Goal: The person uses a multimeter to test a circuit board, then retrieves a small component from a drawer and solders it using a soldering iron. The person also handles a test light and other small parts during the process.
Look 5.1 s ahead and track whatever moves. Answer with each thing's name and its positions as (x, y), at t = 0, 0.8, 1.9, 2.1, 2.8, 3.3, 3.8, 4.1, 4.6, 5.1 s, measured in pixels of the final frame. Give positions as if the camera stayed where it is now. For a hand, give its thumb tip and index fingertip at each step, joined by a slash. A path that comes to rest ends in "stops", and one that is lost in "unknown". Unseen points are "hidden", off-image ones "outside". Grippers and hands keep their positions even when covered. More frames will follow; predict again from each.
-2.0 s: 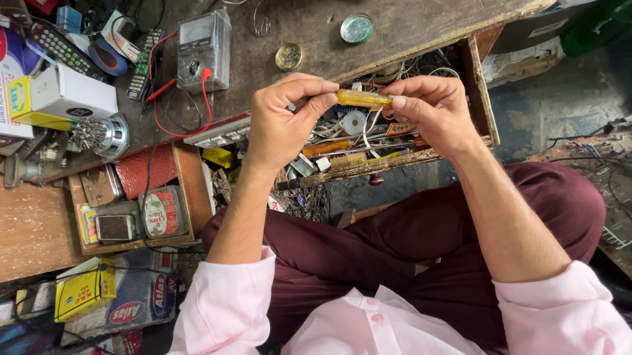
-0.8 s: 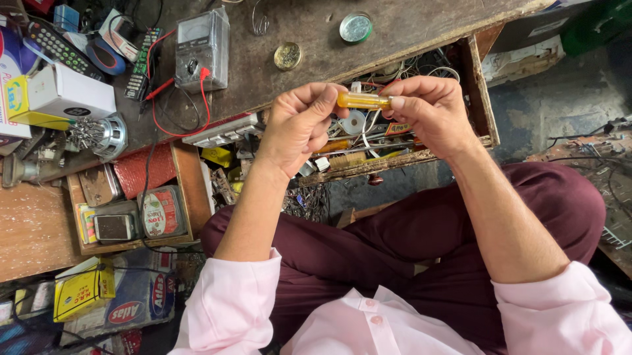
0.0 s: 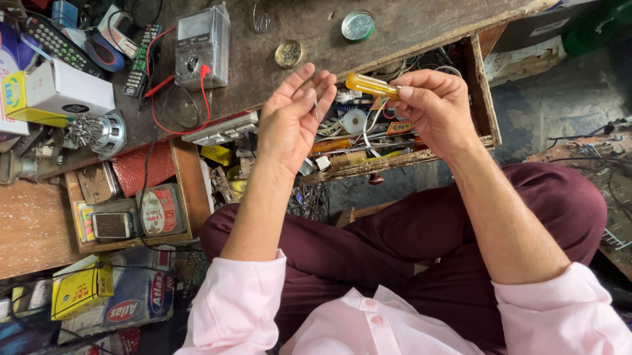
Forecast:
yellow tester screwdriver: (374, 87) (373, 84) (366, 87) (365, 88) (363, 89) (362, 91) stops
small component with wire leads: (316, 109) (323, 86) (333, 78) (334, 79) (336, 79) (336, 82) (333, 83) stops
left hand: (311, 91)/(313, 69) (325, 85)/(331, 68) (331, 83)/(308, 47) (333, 87)/(308, 51) (332, 88)/(302, 54) (332, 91)/(318, 67) (328, 84)/(321, 64) (330, 85)/(333, 78) stops
right hand: (405, 89)/(399, 84) (403, 88)/(398, 83) (396, 92)/(389, 85) (394, 92)/(388, 86) (382, 99)/(373, 85) (385, 95)/(381, 84) (386, 94)/(382, 88) (383, 98)/(382, 89) stops

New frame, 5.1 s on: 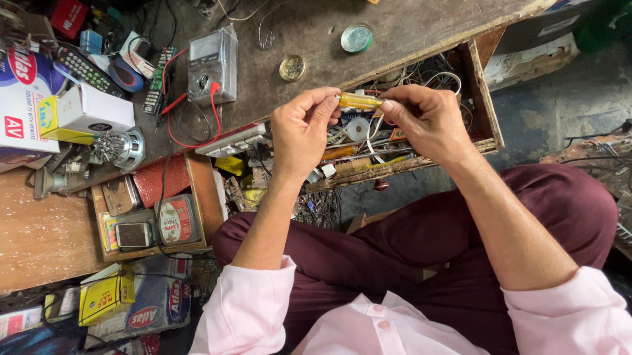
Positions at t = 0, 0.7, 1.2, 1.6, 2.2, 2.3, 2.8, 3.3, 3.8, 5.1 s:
left hand: (335, 97)/(339, 90) (336, 98)/(337, 90) (338, 102)/(341, 94) (333, 104)/(338, 95) (334, 103)/(335, 103) (334, 104)/(335, 104) (337, 106)/(335, 100) (338, 106)/(336, 100) (328, 99)/(330, 94) (334, 101)/(334, 97)
right hand: (384, 106)/(382, 98) (377, 115)/(383, 99) (383, 109)/(382, 109) (387, 108)/(384, 115) (377, 121)/(382, 103) (378, 118)/(384, 101) (385, 105)/(382, 108) (381, 119)/(384, 105) (378, 117)/(387, 100) (379, 115)/(392, 100)

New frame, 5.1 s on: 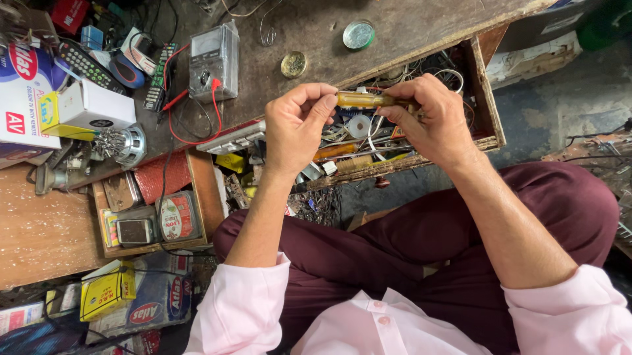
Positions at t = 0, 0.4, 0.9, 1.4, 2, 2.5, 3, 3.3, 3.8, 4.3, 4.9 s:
yellow tester screwdriver: (363, 101) (364, 103) (364, 99) (362, 103) (370, 125) (377, 132) hidden hidden hidden hidden hidden
wooden tool drawer with knob: (387, 122) (387, 122) (387, 122) (387, 122) (387, 122) (387, 122) (423, 83) (441, 98) (404, 95) stops
yellow soldering iron: hidden hidden hidden hidden hidden hidden hidden hidden hidden (598, 120) (332, 1)
left hand: (335, 96)/(336, 92) (335, 101)/(337, 96) (330, 100)/(332, 91) (333, 100)/(332, 96) (348, 151)/(342, 154) (360, 203)/(365, 185) (315, 59)/(312, 63) outside outside outside outside
right hand: (381, 110)/(394, 96) (381, 112)/(395, 96) (380, 110)/(394, 92) (380, 114)/(395, 97) (377, 122)/(384, 108) (442, 176)/(432, 167) (427, 129)/(434, 114) (423, 123)/(424, 120) (437, 132)/(437, 124) (598, 175)/(603, 145) (343, 19)/(355, 7)

